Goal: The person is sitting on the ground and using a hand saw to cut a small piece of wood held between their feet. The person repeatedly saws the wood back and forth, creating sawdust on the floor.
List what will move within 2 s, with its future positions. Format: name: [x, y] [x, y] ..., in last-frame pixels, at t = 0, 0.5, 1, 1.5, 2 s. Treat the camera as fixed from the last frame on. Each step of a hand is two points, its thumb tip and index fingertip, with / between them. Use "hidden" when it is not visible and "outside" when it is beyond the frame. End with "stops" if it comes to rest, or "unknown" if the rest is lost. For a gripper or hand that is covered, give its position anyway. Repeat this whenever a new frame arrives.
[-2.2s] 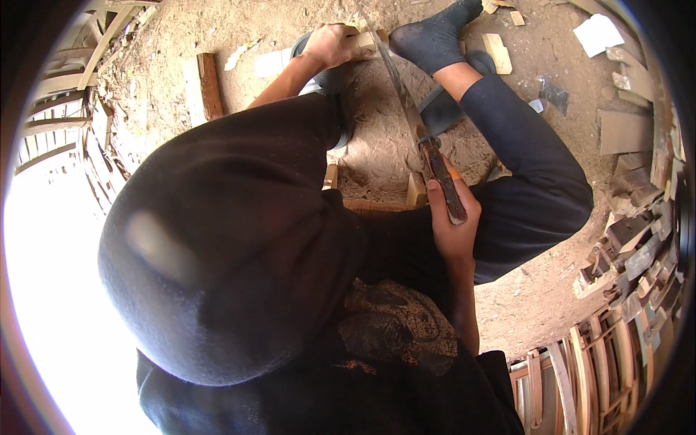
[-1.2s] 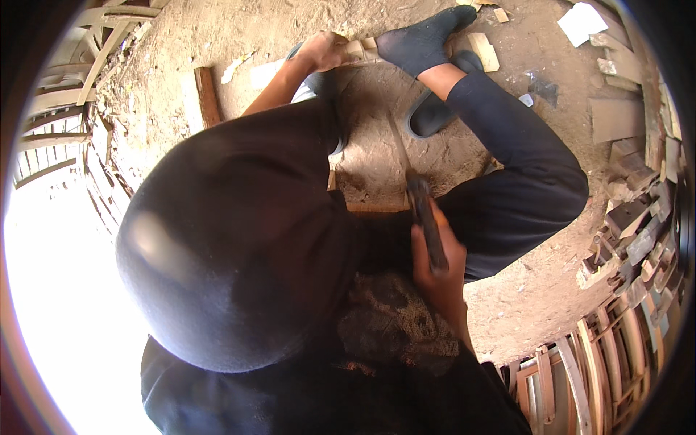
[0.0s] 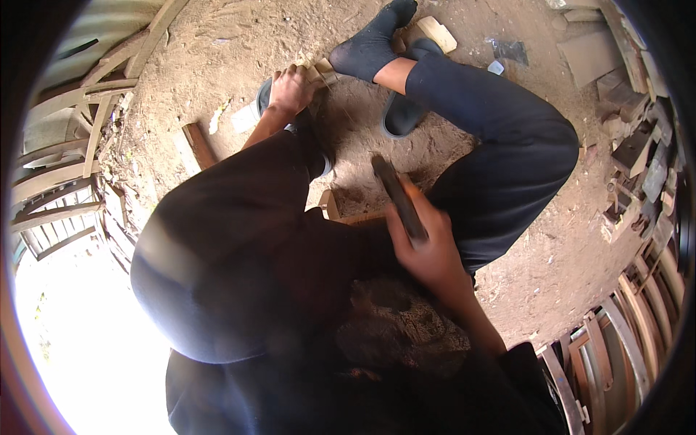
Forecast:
hand saw with dark handle: [377, 161] [388, 177] [373, 164] [394, 174] [372, 158]
left hand: [321, 83]/[303, 72] [303, 92]/[295, 74] [307, 89]/[301, 73] [313, 95]/[301, 73] [313, 95]/[300, 76]
right hand: [394, 215]/[402, 183] [408, 238]/[414, 201] [399, 225]/[404, 189] [411, 229]/[418, 192] [390, 215]/[396, 180]

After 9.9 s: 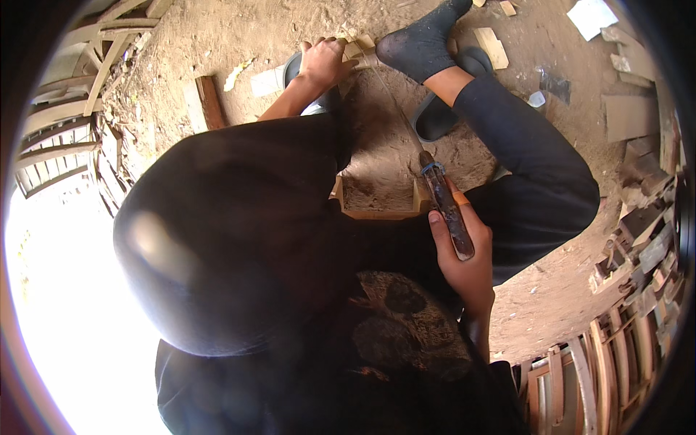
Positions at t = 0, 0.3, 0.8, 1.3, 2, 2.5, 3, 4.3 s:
hand saw with dark handle: [423, 156] [414, 161] [416, 187] [415, 178] [415, 187] [417, 180] [415, 175] [416, 171]
right hand: [434, 216]/[446, 184] [428, 224]/[439, 190] [434, 272]/[446, 237] [426, 249]/[438, 217] [424, 252]/[438, 217] [430, 243]/[443, 208] [430, 243]/[443, 206] [433, 238]/[444, 203]

